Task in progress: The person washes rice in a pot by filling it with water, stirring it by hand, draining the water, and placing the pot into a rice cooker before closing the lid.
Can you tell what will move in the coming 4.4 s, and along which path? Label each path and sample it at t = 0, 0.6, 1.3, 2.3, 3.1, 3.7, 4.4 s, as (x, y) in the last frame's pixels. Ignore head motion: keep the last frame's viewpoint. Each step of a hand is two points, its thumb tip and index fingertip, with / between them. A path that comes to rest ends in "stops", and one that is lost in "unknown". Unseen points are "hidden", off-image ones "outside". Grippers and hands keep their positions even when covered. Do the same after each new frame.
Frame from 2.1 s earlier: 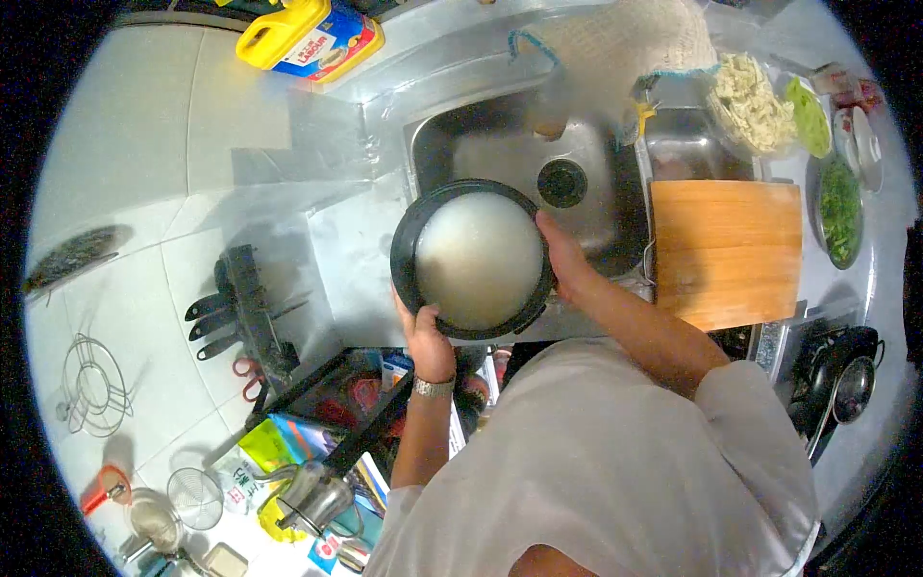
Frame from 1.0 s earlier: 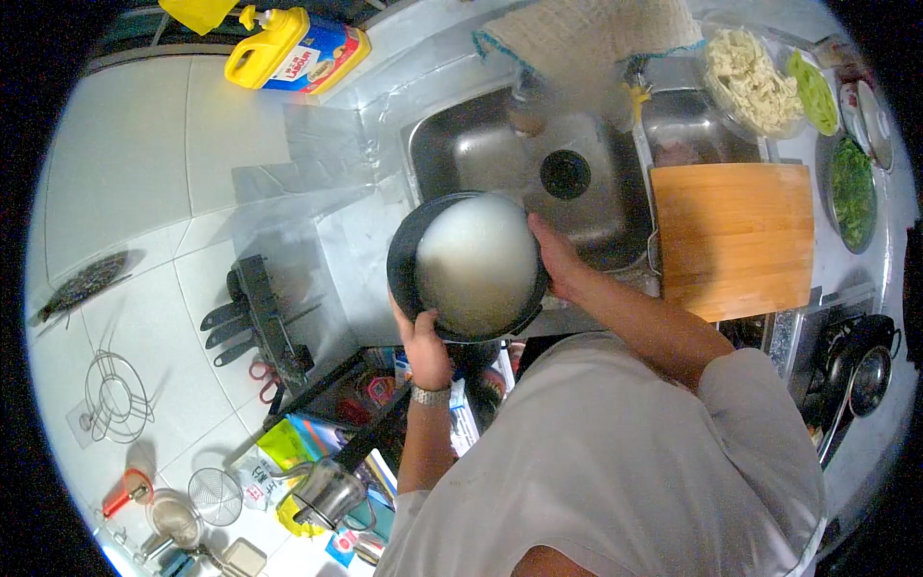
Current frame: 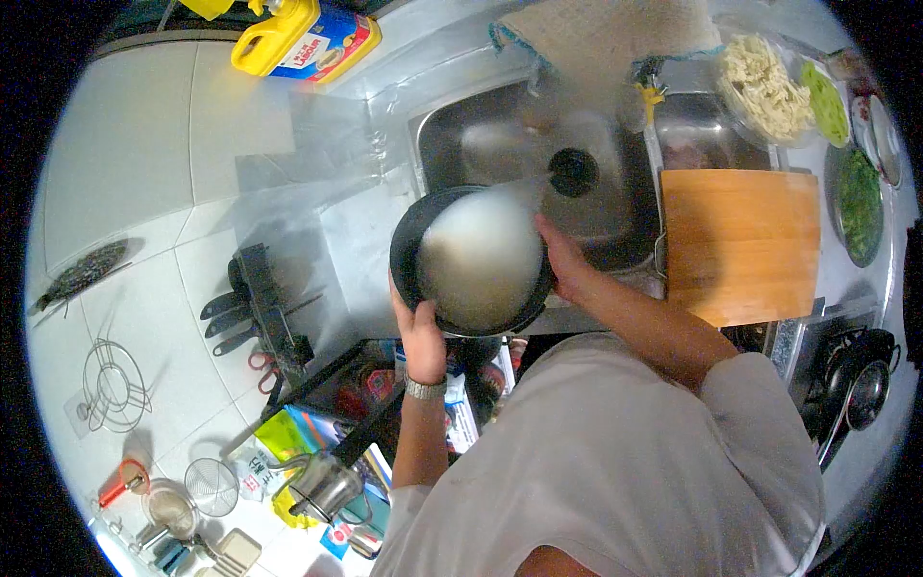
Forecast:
left hand: (430, 303)/(403, 265) (427, 298)/(396, 260) (417, 283)/(392, 252) (407, 271)/(386, 245) (398, 252)/(393, 229) (399, 247)/(387, 223) (395, 237)/(388, 216)

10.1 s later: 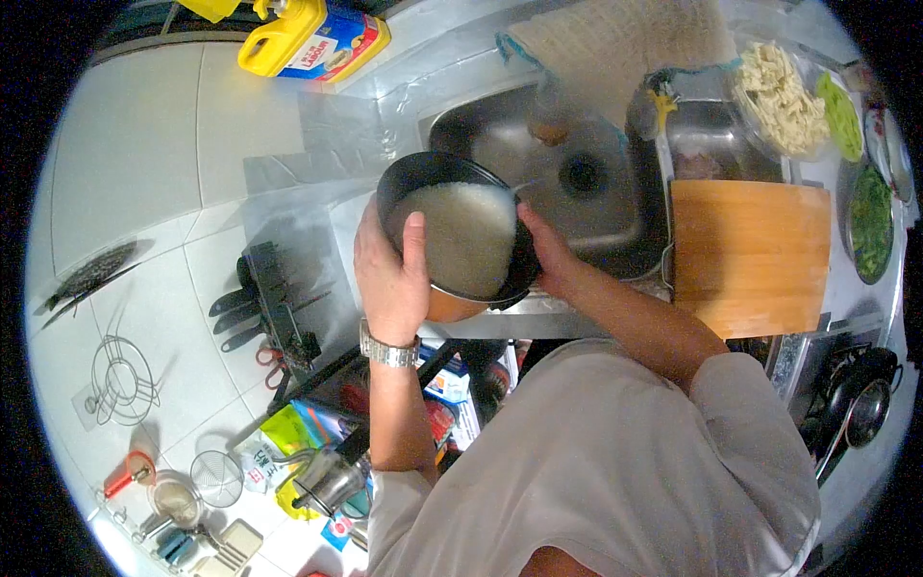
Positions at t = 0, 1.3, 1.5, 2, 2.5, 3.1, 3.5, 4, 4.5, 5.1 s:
rice cooker inner pot, black inside and copper outside: (456, 234) (523, 200) (522, 190) (527, 192) (535, 184) (514, 191) (509, 197) (510, 198) (517, 193) (519, 194)
metal faucet handle: hidden (646, 101) (618, 90) (608, 96) stops
left hand: (414, 217)/(381, 197) (494, 238)/(471, 227) (495, 228)/(465, 224) (504, 232)/(477, 221) (501, 222)/(482, 213) (488, 227)/(488, 223) (482, 230)/(472, 228) (486, 231)/(480, 227) (492, 235)/(468, 228) (483, 229)/(488, 223)
right hand: (520, 205)/(493, 216) (659, 116)/(674, 88) (621, 134)/(631, 100) (578, 221)/(586, 218) (585, 214)/(590, 212) (569, 211)/(572, 212) (563, 215)/(568, 221) (563, 212)/(566, 220) (566, 225)/(568, 227) (578, 214)/(585, 210)

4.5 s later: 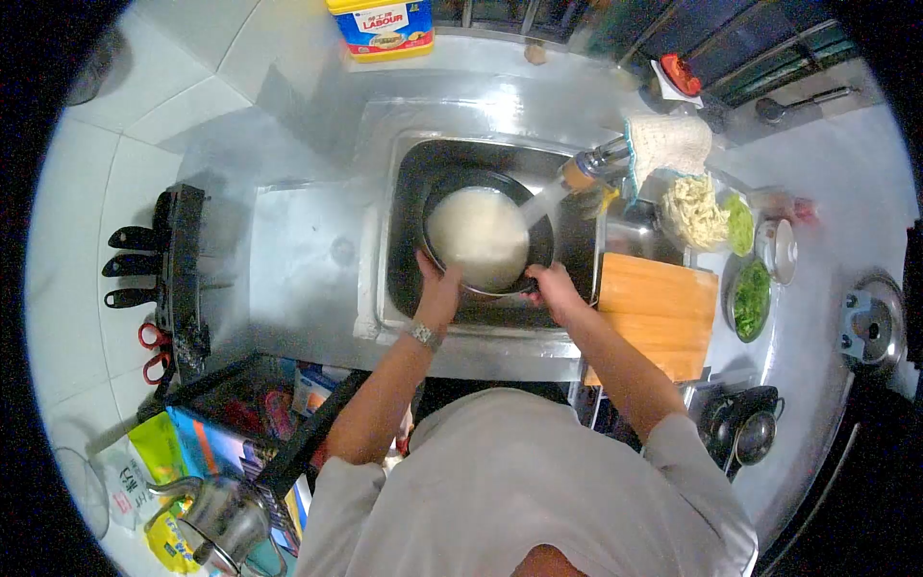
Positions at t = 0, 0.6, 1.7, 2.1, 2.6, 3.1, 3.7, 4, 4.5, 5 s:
rice cooker inner pot, black inside and copper outside: (486, 231) (485, 233) (487, 241) (498, 238) (507, 248) stops
left hand: (457, 262)/(418, 253) (449, 254)/(437, 254) (467, 289)/(467, 282) (469, 278)/(477, 274) (476, 293)/(445, 274) (479, 298)/(463, 280) (474, 297)/(465, 278) (474, 297)/(441, 274) stops
right hand: (525, 268)/(521, 272) (535, 261)/(538, 260) (599, 183)/(596, 167) (638, 204)/(642, 200) (474, 255)/(469, 242) (494, 271)/(486, 256) (507, 299)/(503, 296) (506, 269)/(499, 258) (481, 252)/(484, 228) (509, 282)/(500, 264)

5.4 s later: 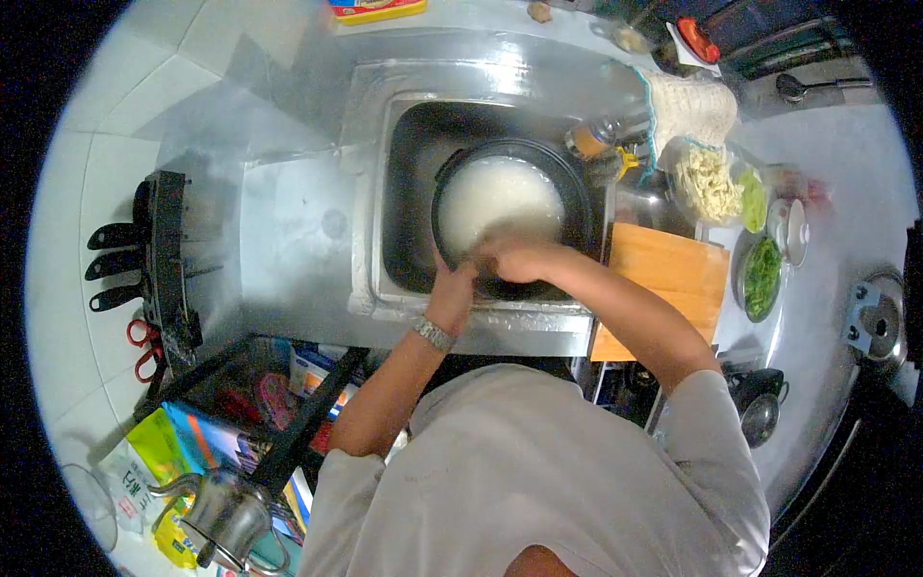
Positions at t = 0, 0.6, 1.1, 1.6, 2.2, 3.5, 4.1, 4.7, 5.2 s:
rice cooker inner pot, black inside and copper outside: (509, 218) (504, 218) (504, 210) (510, 212) (514, 213) (510, 206) (503, 210) (505, 230) (489, 246)
left hand: (471, 262)/(464, 245) (472, 261)/(462, 242) (473, 256)/(463, 239) (473, 257)/(467, 241) (481, 258)/(479, 251) (480, 250)/(462, 235) (467, 253)/(471, 246) (433, 181)/(430, 152) (431, 154)/(459, 152)
right hand: (500, 265)/(489, 258) (504, 257)/(489, 251) (482, 229)/(497, 202) (487, 259)/(484, 256) (487, 244)/(481, 227) (509, 215)/(499, 202) (556, 237)/(562, 225) (560, 265)/(558, 259) (541, 273)/(531, 278)

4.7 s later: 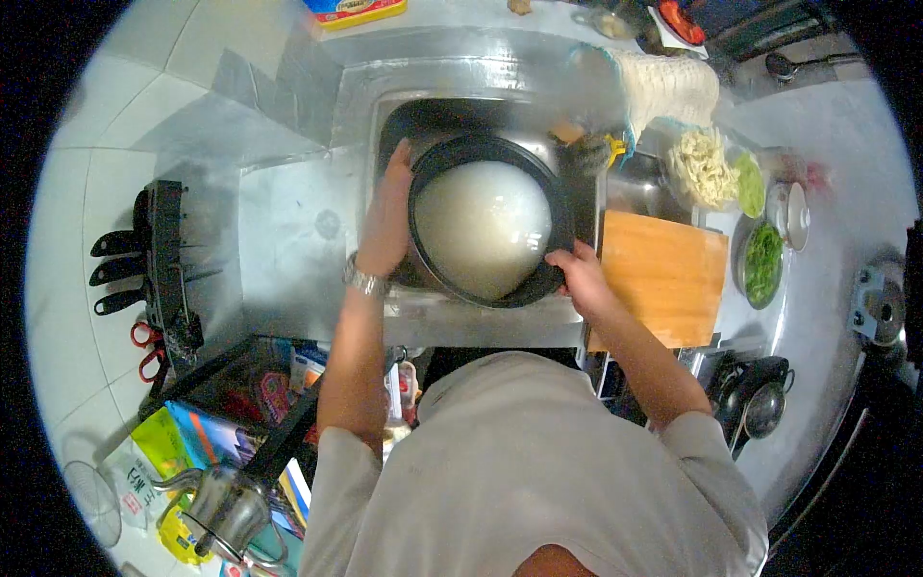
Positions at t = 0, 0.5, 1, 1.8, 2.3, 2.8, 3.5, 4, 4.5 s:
rice cooker inner pot, black inside and copper outside: (489, 221) (474, 237) (457, 240) (444, 239) (444, 242) (440, 242) (435, 236) (432, 233) (428, 232)
left hand: (412, 175)/(411, 148) (409, 149)/(439, 146) (394, 135)/(426, 149) (383, 133)/(411, 148) (389, 130)/(413, 147) (397, 128)/(418, 148) (411, 123)/(414, 139) (419, 120)/(417, 133) (426, 119)/(416, 142)
right hand: (549, 254)/(547, 249) (530, 263)/(521, 269) (508, 267)/(500, 273) (496, 270)/(487, 281) (493, 273)/(483, 286) (494, 271)/(486, 280) (485, 278)/(478, 285) stops

